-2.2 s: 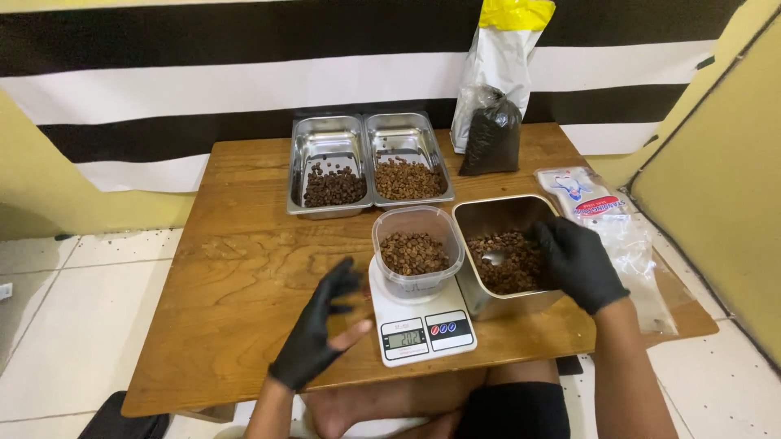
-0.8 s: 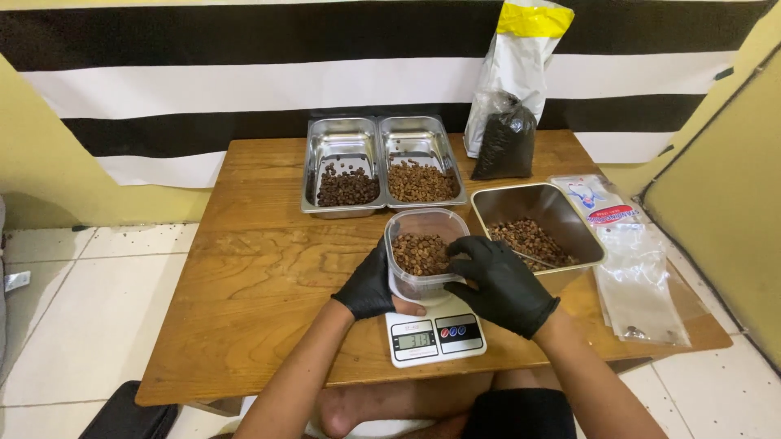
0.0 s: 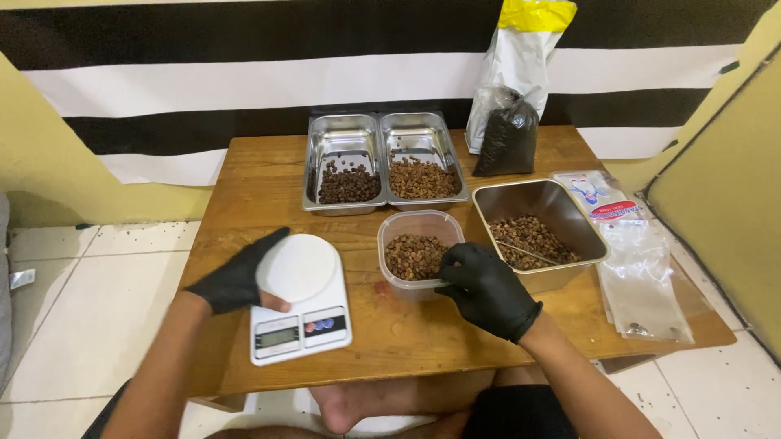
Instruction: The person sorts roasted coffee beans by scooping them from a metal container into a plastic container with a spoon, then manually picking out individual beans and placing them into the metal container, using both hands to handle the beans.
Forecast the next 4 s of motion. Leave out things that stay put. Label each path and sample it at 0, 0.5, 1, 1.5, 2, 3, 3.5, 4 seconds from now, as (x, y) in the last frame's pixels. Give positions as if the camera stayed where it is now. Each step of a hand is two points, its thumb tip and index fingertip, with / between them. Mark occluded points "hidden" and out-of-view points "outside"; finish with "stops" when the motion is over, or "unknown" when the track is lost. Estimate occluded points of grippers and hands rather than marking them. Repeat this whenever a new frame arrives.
clear plastic container of coffee beans: (420, 254) (419, 265) (413, 271) stops
white digital kitchen scale: (300, 299) (255, 283) stops
handful of roasted coffee beans: hidden hidden hidden hidden hidden (413, 269) (409, 261) (408, 248)
left hand: (291, 312)/(283, 233) (371, 331)/(344, 222) (412, 320)/(392, 242) (412, 321)/(392, 242) (414, 317)/(394, 243) (402, 312)/(400, 242) (400, 316)/(394, 246) (383, 312)/(355, 230)
right hand: (439, 286)/(444, 285) (440, 299)/(442, 289) (397, 293)/(377, 260) (396, 295)/(371, 264) (393, 284)/(384, 267) (394, 256)/(389, 265) (391, 245)/(386, 257) (397, 227)/(392, 244)

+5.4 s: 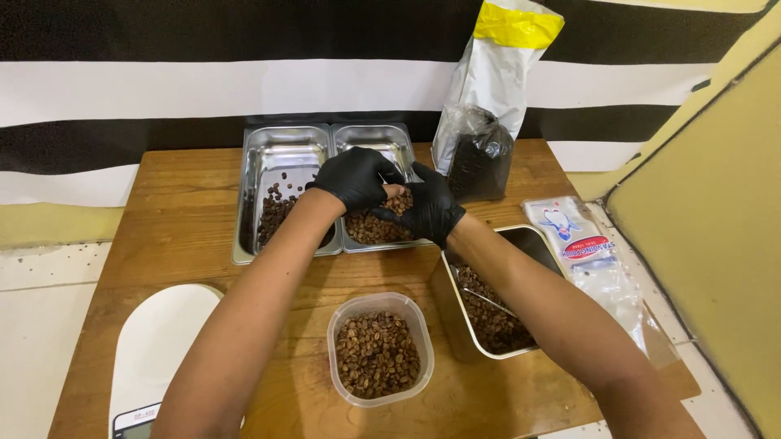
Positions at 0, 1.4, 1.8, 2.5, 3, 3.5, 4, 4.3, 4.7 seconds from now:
left hand: (396, 192)/(393, 182) (401, 180)/(397, 173) (395, 183)/(385, 180) (324, 184)/(321, 177) (391, 182)/(392, 177) (397, 186)/(389, 175) (335, 246)/(337, 240) (362, 275)/(379, 259) (366, 274)/(375, 268)
right hand: (411, 163)/(379, 176) (421, 156)/(386, 166) (418, 154)/(382, 166) (425, 152)/(387, 176) (419, 152)/(380, 175) (421, 150)/(387, 172) (396, 176)/(399, 162) (407, 163)/(387, 168) (418, 148)/(381, 174)

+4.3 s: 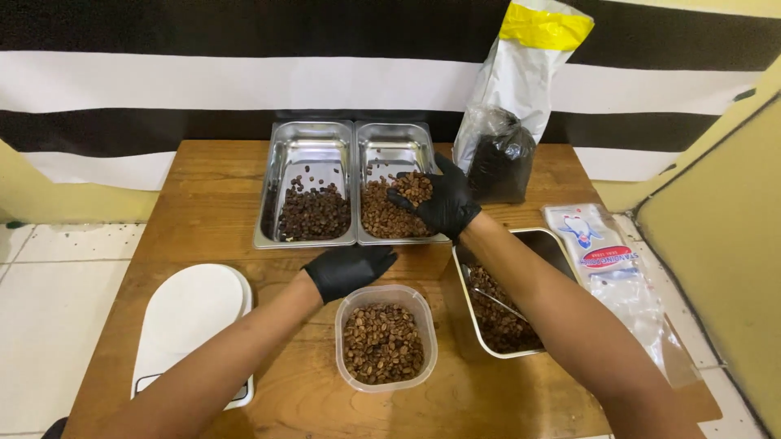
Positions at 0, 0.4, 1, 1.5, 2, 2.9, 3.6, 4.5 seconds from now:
handful of roasted coffee beans: (412, 188) (414, 190) (417, 183) (420, 184) (421, 188) (423, 181) stops
left hand: (375, 268)/(393, 254) (380, 269)/(389, 263) (404, 286)/(410, 274) (421, 309)/(443, 303) (426, 312)/(437, 312) (417, 268)/(418, 265) (431, 313)/(437, 313) (389, 227)/(381, 217)
right hand: (426, 160)/(405, 164) (438, 146)/(400, 170) (444, 147)/(406, 167) (446, 144)/(408, 165) (444, 149)/(409, 169) (452, 146)/(413, 165) (459, 144)/(415, 166) (460, 142)/(417, 163)

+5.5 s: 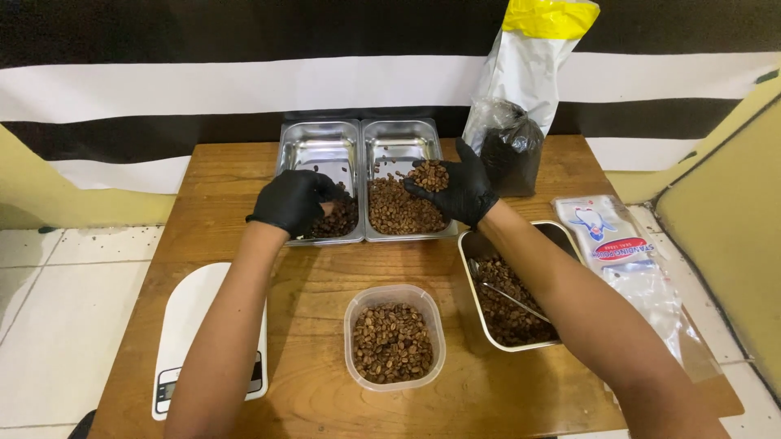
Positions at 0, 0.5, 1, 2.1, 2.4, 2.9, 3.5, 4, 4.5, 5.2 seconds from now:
left hand: (331, 210)/(337, 194) (422, 176)/(418, 172) (423, 186)/(416, 172) (414, 185)/(414, 179) (365, 183)/(365, 176) (407, 186)/(411, 181) (420, 180)/(406, 180) (414, 174)/(408, 174) (361, 181)/(352, 174) (417, 180)/(406, 187)

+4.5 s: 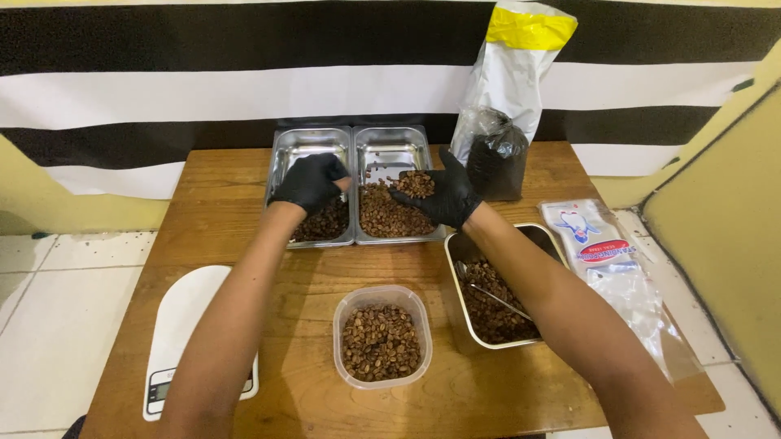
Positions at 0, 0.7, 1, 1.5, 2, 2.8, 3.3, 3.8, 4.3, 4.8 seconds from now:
left hand: (353, 185)/(344, 178) (407, 184)/(396, 191) (401, 185)/(395, 187) (359, 185)/(354, 179) (410, 190)/(412, 184) (391, 185)/(392, 180) (421, 180)/(402, 190) (342, 183)/(345, 176) (394, 185)/(390, 187) (397, 191)/(390, 185)
right hand: (441, 143)/(402, 170) (439, 143)/(402, 168) (433, 142)/(401, 169) (439, 140)/(400, 170) (424, 154)/(401, 179) (442, 131)/(401, 163) (432, 145)/(403, 168) (440, 133)/(400, 165) (434, 140)/(399, 170) (432, 142)/(398, 171)

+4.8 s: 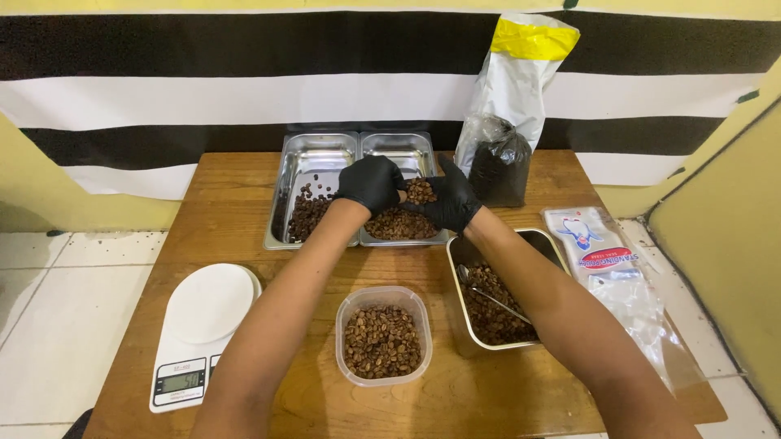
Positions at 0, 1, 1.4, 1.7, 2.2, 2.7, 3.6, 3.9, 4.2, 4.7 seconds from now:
left hand: (401, 196)/(394, 189) (401, 189)/(395, 186) (390, 191)/(383, 182) (377, 189)/(377, 182) (414, 190)/(409, 187) (358, 192)/(358, 185) (405, 202)/(410, 186) (405, 190)/(406, 183) (412, 185)/(406, 193) (373, 192)/(372, 183)
right hand: (436, 148)/(402, 175) (430, 145)/(408, 172) (424, 148)/(396, 175) (437, 141)/(398, 171) (431, 144)/(402, 172) (436, 138)/(403, 169) (432, 141)/(407, 169) (419, 182)/(414, 163) (433, 143)/(409, 171) (437, 144)/(408, 170)

